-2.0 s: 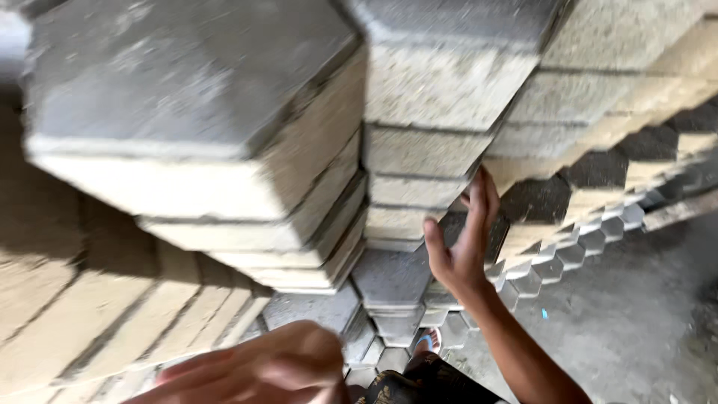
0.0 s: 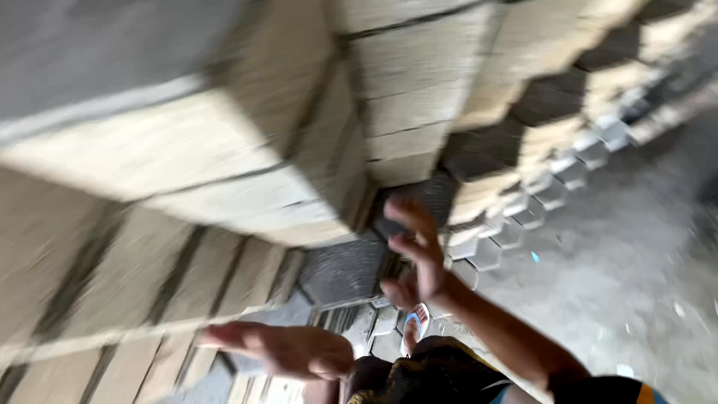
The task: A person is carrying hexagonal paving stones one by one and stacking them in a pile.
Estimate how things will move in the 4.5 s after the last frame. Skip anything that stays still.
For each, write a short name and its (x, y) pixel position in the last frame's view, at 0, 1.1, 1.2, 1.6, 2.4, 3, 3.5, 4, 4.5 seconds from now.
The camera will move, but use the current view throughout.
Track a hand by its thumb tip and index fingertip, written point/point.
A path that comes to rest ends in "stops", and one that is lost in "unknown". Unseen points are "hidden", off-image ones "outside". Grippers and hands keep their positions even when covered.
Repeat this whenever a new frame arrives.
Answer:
left hand: (313, 356)/(240, 343) outside outside outside outside outside outside outside outside
right hand: (388, 284)/(391, 241) (593, 402)/(585, 385) outside/(604, 397) outside outside outside outside outside outside

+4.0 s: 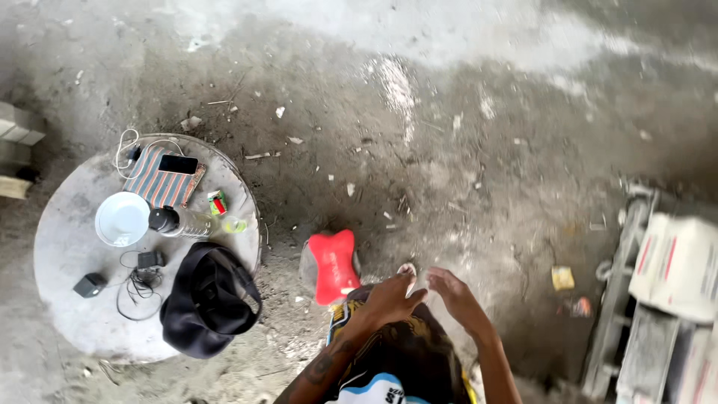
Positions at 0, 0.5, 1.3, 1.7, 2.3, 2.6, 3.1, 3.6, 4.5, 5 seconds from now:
left hand: (426, 292)/(413, 284) (390, 104)/(385, 109) outside outside outside outside outside outside outside outside
right hand: (430, 278)/(426, 272) (396, 79)/(395, 95) outside outside outside outside outside outside outside outside

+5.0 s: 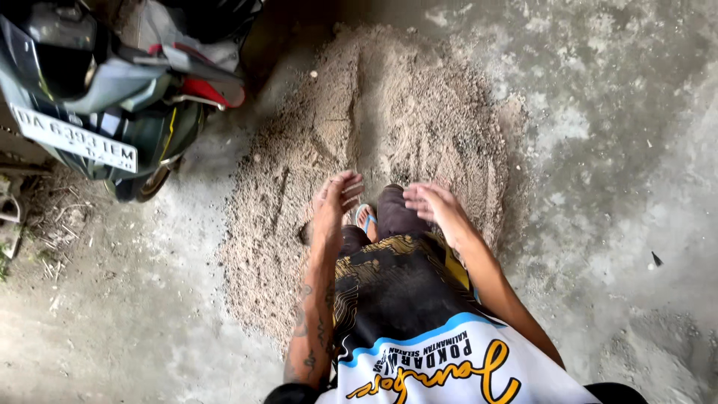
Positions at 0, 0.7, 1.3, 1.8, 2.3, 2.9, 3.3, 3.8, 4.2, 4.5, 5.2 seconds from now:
left hand: (338, 177)/(352, 173) outside outside outside outside outside outside outside outside outside outside
right hand: (417, 186)/(409, 186) outside outside outside outside outside outside outside outside outside outside

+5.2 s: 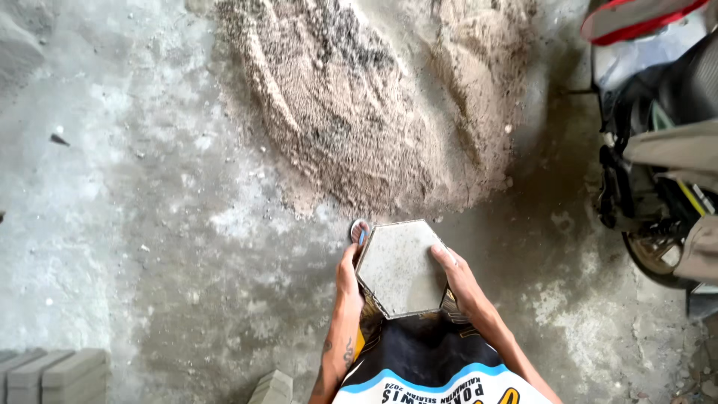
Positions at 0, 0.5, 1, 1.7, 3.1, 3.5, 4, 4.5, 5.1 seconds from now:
gray hexagonal paving stone: (402, 268) (426, 126) outside outside outside outside outside outside outside
left hand: (359, 244)/(369, 245) (387, 41)/(399, 50) outside outside outside outside outside outside outside
right hand: (431, 243)/(428, 248) (464, 6)/(459, 29) outside outside outside outside outside outside outside

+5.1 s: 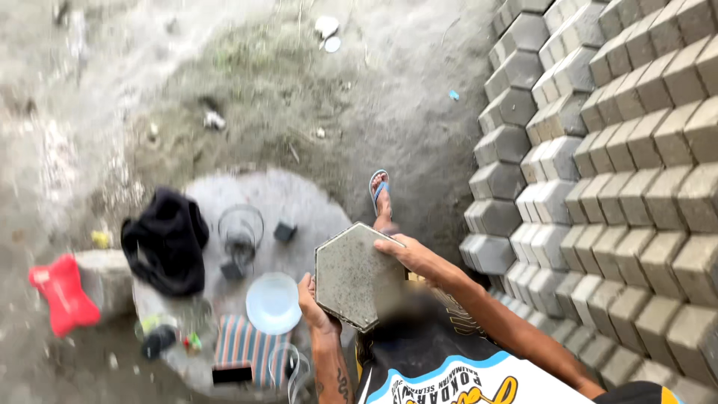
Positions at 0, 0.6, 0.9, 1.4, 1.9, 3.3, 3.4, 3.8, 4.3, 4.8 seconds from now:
gray hexagonal paving stone: (359, 275) outside outside outside outside outside outside outside outside outside
left hand: (307, 273)/(329, 266) outside outside outside outside outside outside outside outside outside
right hand: (372, 241)/(373, 247) outside outside outside outside outside outside outside outside outside

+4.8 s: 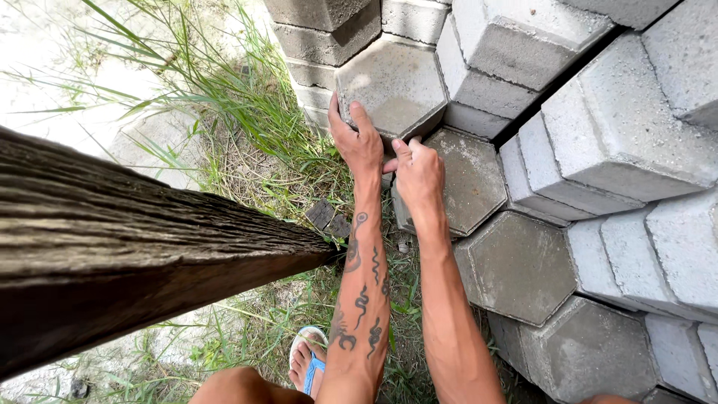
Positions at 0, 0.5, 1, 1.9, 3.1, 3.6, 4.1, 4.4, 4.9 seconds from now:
left hand: (352, 102)/(332, 92) (381, 126)/(334, 107) (358, 35)/(264, 32) outside/(265, 14) (373, 198)/(368, 167) (395, 200)/(397, 189) (365, 152)/(335, 142) (392, 147)/(329, 138) (413, 132)/(332, 113)
right hand: (397, 140)/(394, 167) (397, 151)/(429, 130) (392, 151)/(427, 128) (399, 148)/(431, 127) (507, 197)/(494, 184) (465, 159)/(475, 139) (447, 168)/(443, 152) (450, 164)/(443, 152) (448, 164)/(438, 155)

